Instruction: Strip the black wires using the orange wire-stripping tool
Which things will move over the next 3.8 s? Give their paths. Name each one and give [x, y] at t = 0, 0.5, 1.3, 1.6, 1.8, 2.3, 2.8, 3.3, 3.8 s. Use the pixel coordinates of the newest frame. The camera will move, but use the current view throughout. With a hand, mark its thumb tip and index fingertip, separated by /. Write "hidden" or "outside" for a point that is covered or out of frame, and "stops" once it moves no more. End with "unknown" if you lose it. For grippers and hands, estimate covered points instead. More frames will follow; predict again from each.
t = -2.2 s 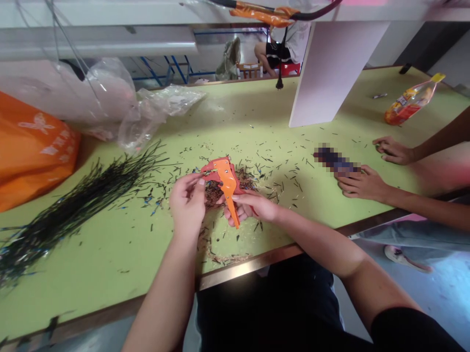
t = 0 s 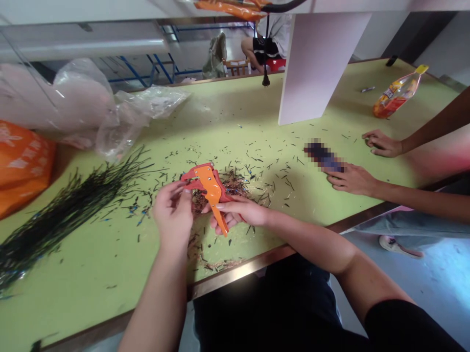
right hand: [212, 208]/[202, 213] [219, 197]/[206, 210] [219, 197]/[206, 210] [218, 199]/[205, 212] [218, 198]/[208, 214] [221, 200]/[217, 212] [214, 202]/[226, 213] [223, 196]/[220, 217] [221, 196]/[222, 217]

